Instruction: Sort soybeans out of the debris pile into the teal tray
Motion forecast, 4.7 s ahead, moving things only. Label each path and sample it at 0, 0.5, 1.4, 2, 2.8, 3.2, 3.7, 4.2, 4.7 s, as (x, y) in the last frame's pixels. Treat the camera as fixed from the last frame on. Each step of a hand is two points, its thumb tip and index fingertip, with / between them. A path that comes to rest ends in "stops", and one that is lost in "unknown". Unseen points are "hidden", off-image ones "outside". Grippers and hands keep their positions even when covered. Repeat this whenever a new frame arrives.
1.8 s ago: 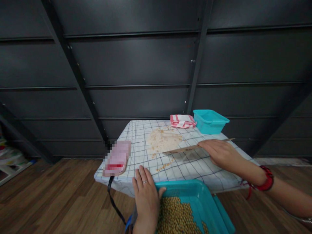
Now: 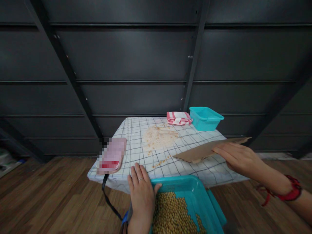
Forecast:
brown cardboard piece: (207, 150) (205, 146) (209, 162) (211, 165) (215, 172) (213, 154) (207, 149) (201, 153) (205, 164)
right hand: (227, 152)/(211, 151) (228, 148)/(212, 148) (235, 165)/(218, 165) unknown

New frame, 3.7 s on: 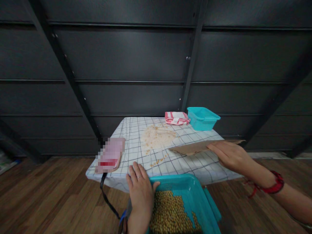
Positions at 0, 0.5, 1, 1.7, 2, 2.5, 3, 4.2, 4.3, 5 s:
brown cardboard piece: (202, 147) (196, 151) (200, 161) (197, 166) (196, 183) (200, 156) (193, 148) (196, 177) (196, 178) (180, 140)
right hand: (219, 150)/(207, 148) (215, 152)/(202, 151) (222, 164)/(208, 165) (218, 170)/(205, 170) (227, 191)/(209, 186) (217, 158)/(205, 158) (206, 148)/(197, 148) unknown

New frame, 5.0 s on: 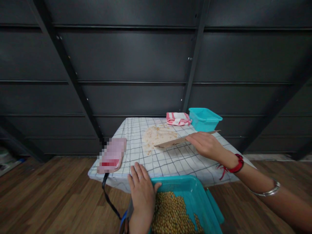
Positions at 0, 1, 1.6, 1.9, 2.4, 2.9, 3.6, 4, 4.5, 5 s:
brown cardboard piece: (182, 140) (169, 143) (166, 141) (168, 143) (169, 144) (176, 150) (177, 150) (181, 150) (183, 154) (187, 158)
right hand: (195, 140)/(186, 140) (175, 144)/(171, 144) (168, 140)/(165, 140) (172, 145)/(169, 144) (173, 145)/(170, 144) (184, 151)/(178, 150) (185, 152)/(179, 151) (192, 151)/(184, 151) (193, 157)/(186, 156) (203, 157)/(193, 159)

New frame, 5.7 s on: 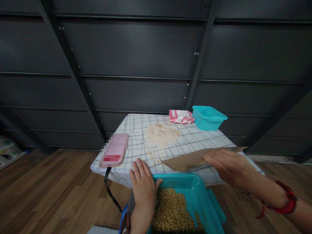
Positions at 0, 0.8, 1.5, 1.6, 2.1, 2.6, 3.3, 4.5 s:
brown cardboard piece: (199, 159) (207, 170) (196, 161) (195, 158) (191, 145) (175, 147) (173, 149) (180, 152)
right hand: (217, 159)/(204, 161) (229, 171)/(219, 177) (211, 165)/(201, 166) (211, 162)/(200, 162) (203, 146)/(194, 145) (181, 150)/(176, 148) (182, 151)/(177, 151) (192, 153)/(185, 152)

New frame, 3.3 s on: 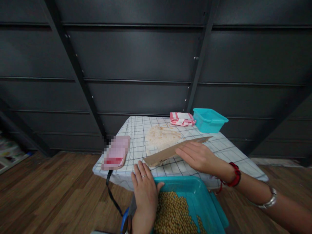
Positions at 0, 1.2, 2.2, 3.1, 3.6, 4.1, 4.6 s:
brown cardboard piece: (174, 151) (181, 154) (181, 155) (187, 156) (189, 154) (188, 158) (186, 159)
right hand: (183, 153)/(177, 153) (192, 155)/(185, 154) (194, 155)/(186, 156) (203, 156)/(193, 157) (206, 153)/(194, 154) (203, 158)/(194, 160) (202, 158)/(193, 160)

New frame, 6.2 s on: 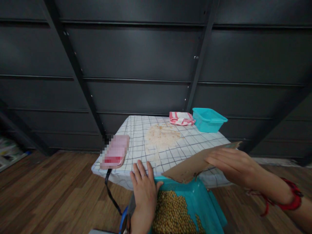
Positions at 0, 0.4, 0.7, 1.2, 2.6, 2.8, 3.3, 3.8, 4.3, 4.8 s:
brown cardboard piece: (199, 162) (193, 156) (190, 152) (185, 161) (169, 152) (172, 146) (186, 139) (185, 139) (185, 117) (187, 121)
right hand: (219, 160)/(207, 164) (211, 154)/(199, 155) (206, 153)/(196, 153) (197, 167)/(189, 164) (170, 159)/(163, 154) (176, 150)/(168, 145) (202, 136)/(187, 135) (199, 136)/(187, 135) (194, 118)/(187, 114) (183, 120)/(180, 116)

